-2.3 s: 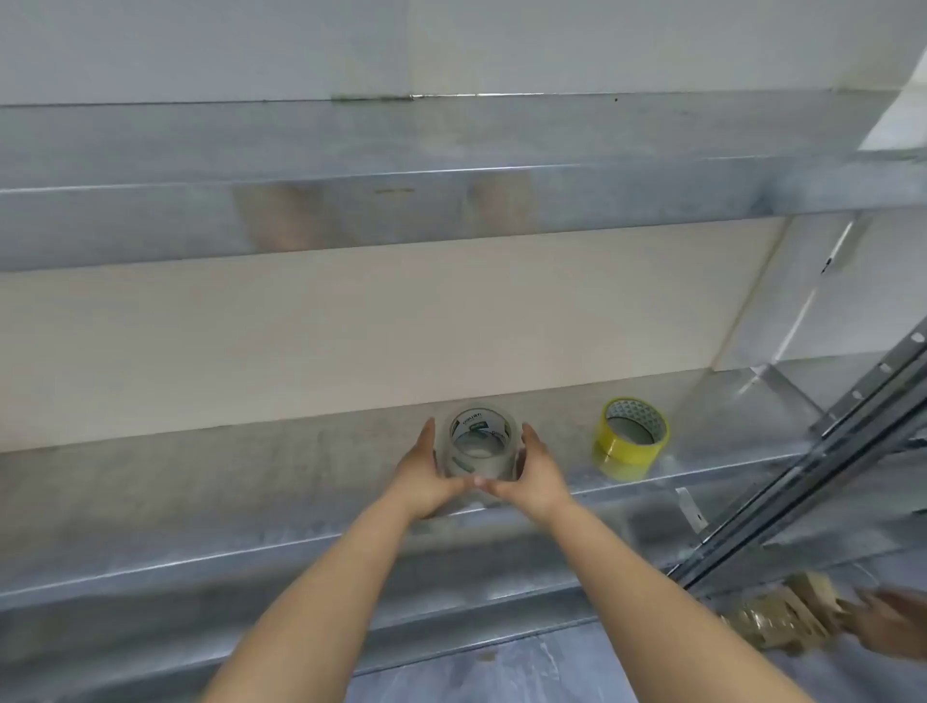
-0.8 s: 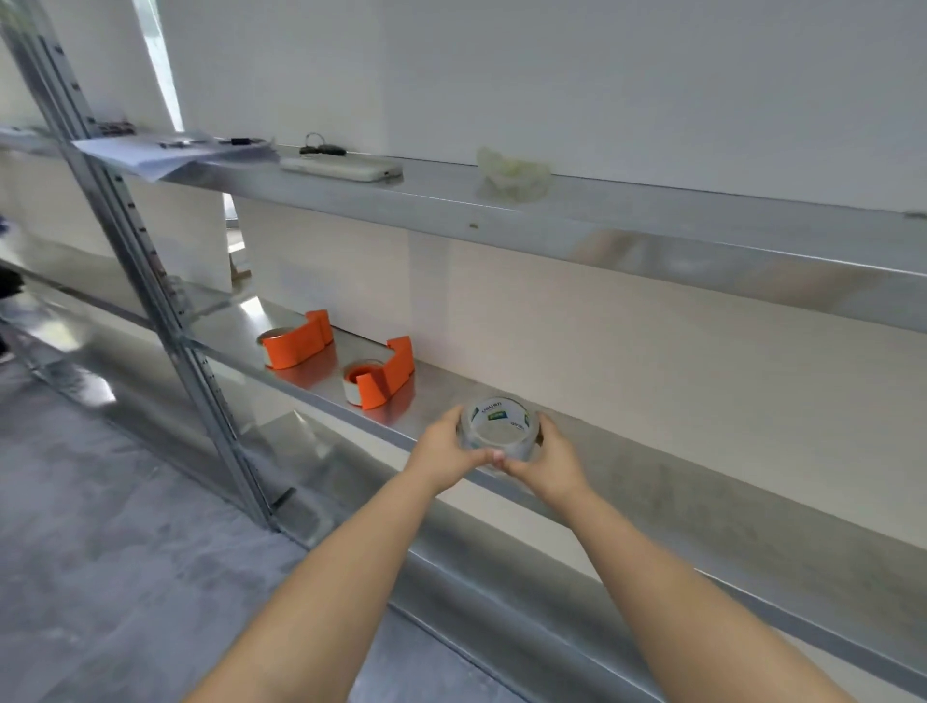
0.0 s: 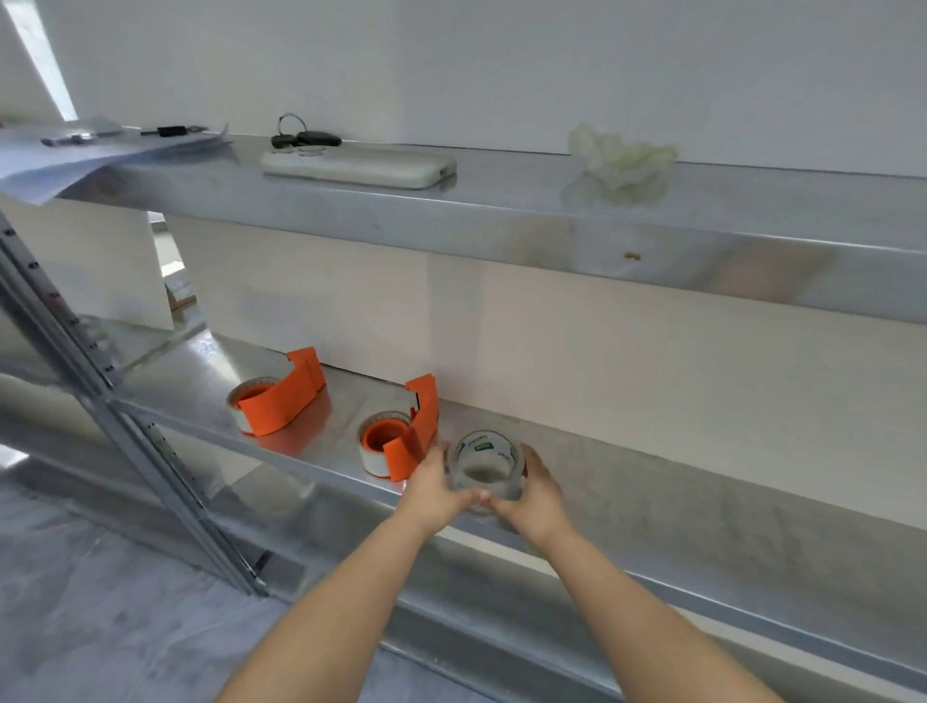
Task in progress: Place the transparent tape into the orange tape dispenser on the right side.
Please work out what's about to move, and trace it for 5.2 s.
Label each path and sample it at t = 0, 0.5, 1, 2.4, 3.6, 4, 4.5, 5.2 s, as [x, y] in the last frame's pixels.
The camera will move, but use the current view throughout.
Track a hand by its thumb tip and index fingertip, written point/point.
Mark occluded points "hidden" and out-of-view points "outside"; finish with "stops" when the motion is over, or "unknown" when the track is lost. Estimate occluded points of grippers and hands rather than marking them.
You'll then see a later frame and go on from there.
transparent tape roll with printed label: [485, 465] [482, 467] [472, 465] [472, 465] [472, 465] [472, 465] [477, 462] [447, 389]
orange tape dispenser: [406, 433] [406, 433] [408, 426] [400, 369] [396, 406] [401, 405] [410, 418] [400, 415]
thin whitish tape roll: [382, 444] [382, 444] [370, 439] [296, 388] [515, 481] [495, 494] [411, 488] [411, 488]
left hand: [493, 495]/[462, 445] [489, 498]/[465, 439] [377, 448]/[364, 386] [357, 391]/[370, 388] [338, 392]/[350, 394] [340, 385]/[347, 391] [356, 396]/[367, 399] [344, 361]/[363, 383]
right hand: [474, 494]/[503, 454] [473, 500]/[526, 445] [359, 448]/[394, 410] [352, 413]/[366, 402] [590, 501]/[596, 495] [580, 522]/[579, 510] [465, 500]/[468, 463] [464, 397]/[454, 398]

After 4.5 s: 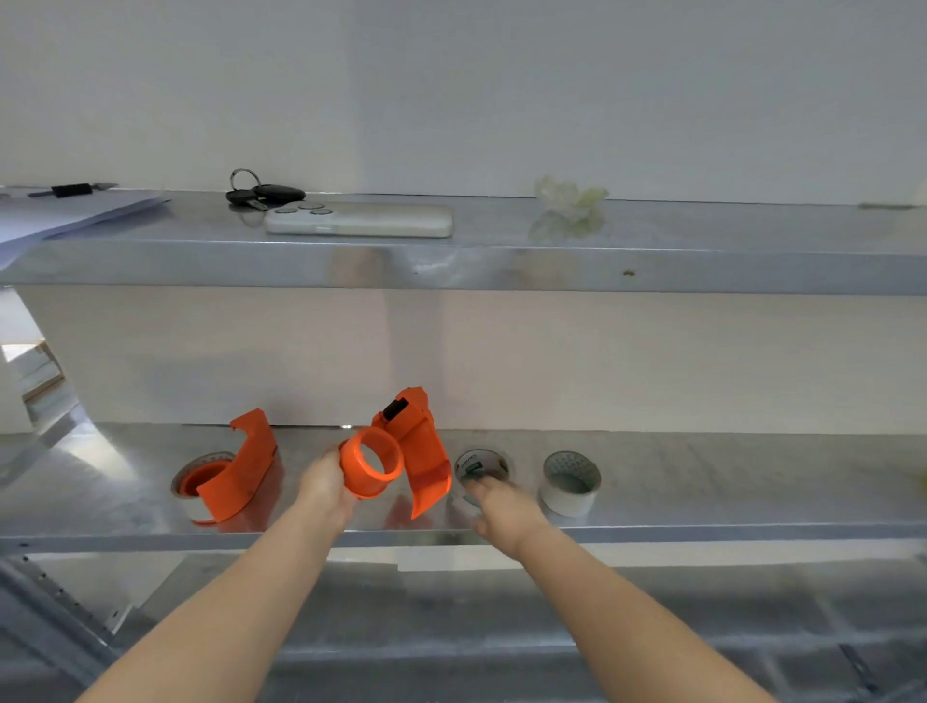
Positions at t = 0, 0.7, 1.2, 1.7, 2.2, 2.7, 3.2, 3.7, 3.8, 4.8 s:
transparent tape roll with printed label: [481, 474] [456, 412] [412, 416] [402, 410] [400, 428] [395, 442] [401, 443] stops
orange tape dispenser: [398, 454] [390, 453] [385, 442] [407, 423] [399, 432] [411, 460] [419, 453] [420, 447] stops
left hand: [350, 444]/[362, 443] [338, 411]/[368, 426] [404, 401]/[386, 405] [425, 413]/[396, 400] [422, 417]/[395, 406] [416, 426]/[392, 418] [431, 439]/[397, 423] [431, 443]/[394, 419] [429, 442]/[394, 418] [429, 471]/[390, 438]
right hand: [479, 512]/[467, 479] [468, 416]/[460, 419] [426, 422]/[419, 418] [409, 455]/[422, 435] [414, 401]/[402, 395] [411, 382]/[403, 394] [430, 374]/[422, 384] [449, 356]/[437, 364] [454, 350]/[442, 357] [456, 359]/[451, 368]

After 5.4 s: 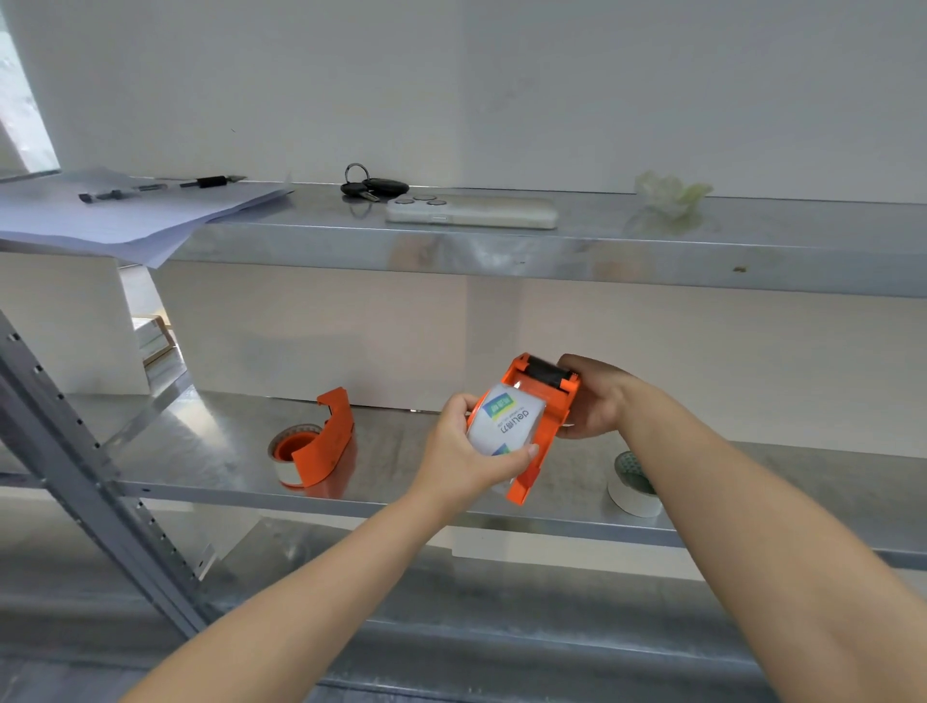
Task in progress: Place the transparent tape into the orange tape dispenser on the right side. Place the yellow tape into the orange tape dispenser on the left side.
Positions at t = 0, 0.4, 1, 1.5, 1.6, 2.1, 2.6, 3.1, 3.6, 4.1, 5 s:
transparent tape roll with printed label: [505, 426] [497, 426] [472, 433] [483, 448] [488, 451] [463, 460] [459, 461] stops
orange tape dispenser: [529, 423] [524, 423] [502, 432] [499, 433] [500, 433] [475, 446] stops
thin whitish tape roll: [634, 484] [634, 484] [634, 484] [634, 484] [634, 484] [634, 484] [634, 484] [640, 473] [649, 480] [867, 496] outside
left hand: [533, 452]/[493, 414] [526, 444]/[488, 414] [481, 409]/[465, 410] [472, 427]/[469, 436] [469, 436]/[469, 453] [441, 451]/[440, 463] [443, 445]/[424, 436] [613, 461]/[578, 415] [652, 500]/[630, 464] [864, 528]/[824, 478] outside
right hand: [548, 381]/[548, 386] [545, 378]/[531, 380] [531, 438]/[496, 436] [505, 449]/[496, 439] [508, 443]/[504, 433] [482, 445]/[479, 440] [483, 442]/[504, 444] [621, 476]/[663, 453] [643, 500]/[665, 477] [853, 524]/[881, 498] outside

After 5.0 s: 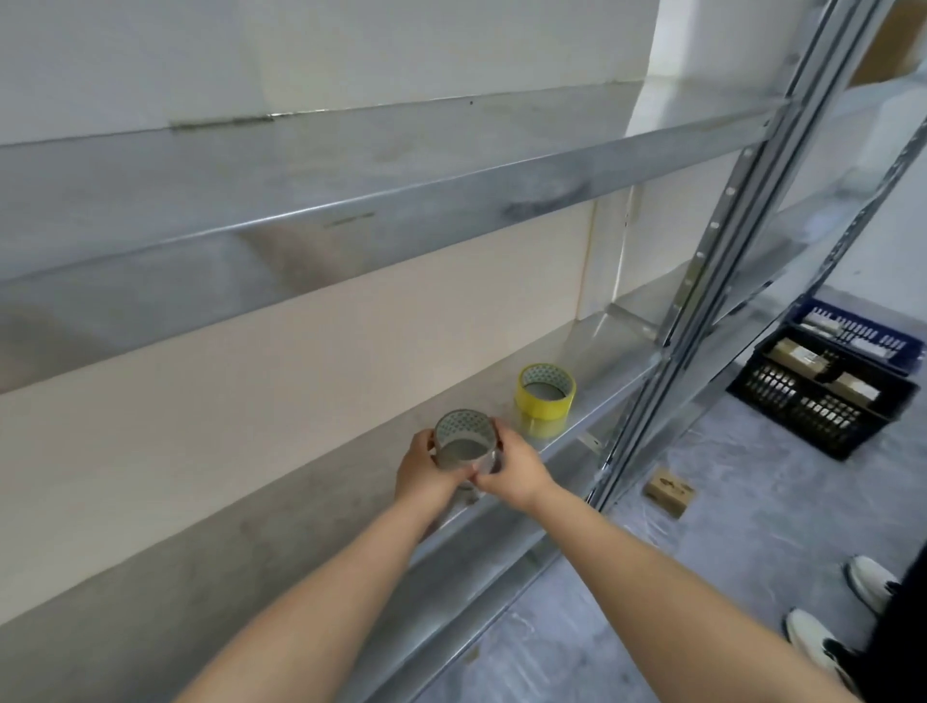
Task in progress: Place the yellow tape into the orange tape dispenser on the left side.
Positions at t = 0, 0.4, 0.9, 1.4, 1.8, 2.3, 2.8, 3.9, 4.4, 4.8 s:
yellow tape roll: [545, 394] [545, 394] [545, 394] [538, 384] [454, 376] [222, 589] outside outside outside outside
left hand: [484, 468]/[450, 440] [483, 440]/[409, 408] [567, 415]/[503, 380] [551, 398]/[523, 381] [475, 390]/[431, 377] [253, 617]/[170, 614] outside outside outside outside
right hand: [470, 468]/[478, 425] [474, 447]/[484, 384] [569, 415]/[573, 355] [553, 401]/[549, 370] [478, 403]/[462, 359] [261, 629]/[236, 560] outside outside outside outside

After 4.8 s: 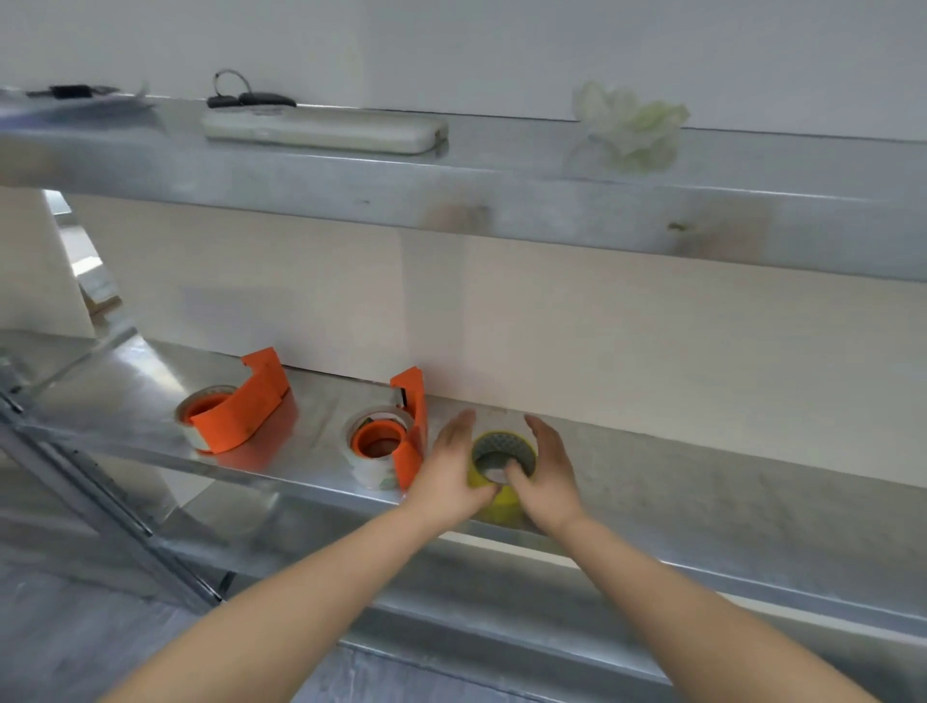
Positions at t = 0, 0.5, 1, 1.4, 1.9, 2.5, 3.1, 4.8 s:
orange tape dispenser: [237, 406] [237, 406] [239, 401] [239, 397] [253, 389] [273, 373] [303, 372] hidden
thin whitish tape roll: [207, 415] [207, 415] [206, 414] [205, 409] [207, 403] [215, 384] [235, 391] [580, 475]
left hand: [501, 479]/[470, 407] [242, 405]/[202, 352] [199, 446]/[185, 386] [212, 442]/[213, 403] [194, 389]/[215, 403] [186, 384]/[215, 376] [211, 399]/[246, 389] unknown
right hand: [511, 465]/[528, 420] [289, 419]/[306, 379] [154, 419]/[228, 376] [204, 421]/[214, 375] [241, 411]/[238, 390] [216, 416]/[226, 386] [222, 403]/[229, 398] [573, 490]/[581, 495]

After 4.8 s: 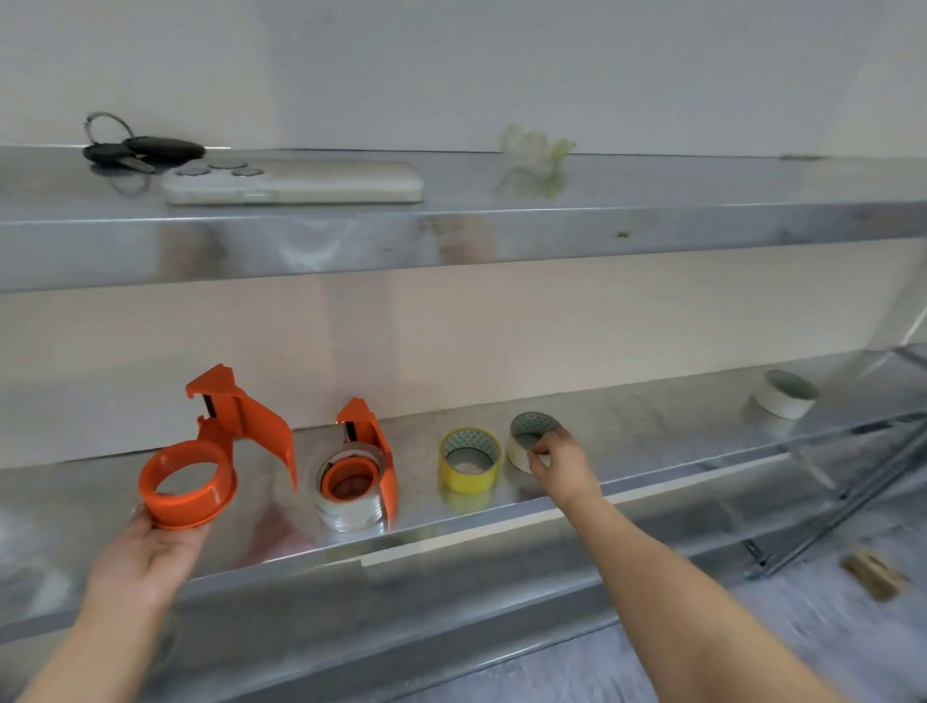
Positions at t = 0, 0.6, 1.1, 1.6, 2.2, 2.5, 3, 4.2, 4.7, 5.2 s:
yellow tape roll: [469, 459] [465, 462] [419, 403] [250, 393] [73, 498] [88, 515] [110, 506] [231, 442] [297, 441] [303, 462]
orange tape dispenser: hidden hidden [211, 453] [176, 461] [147, 457] [145, 460] [148, 467] [240, 428] [307, 426] [303, 457]
right hand: [535, 454]/[541, 456] [461, 478]/[466, 457] [416, 423]/[416, 420] [251, 418]/[251, 410] [73, 540]/[61, 523] [91, 557]/[83, 535] [209, 438]/[235, 409] [250, 480]/[242, 444] [307, 448]/[311, 448] [307, 390]/[306, 391]

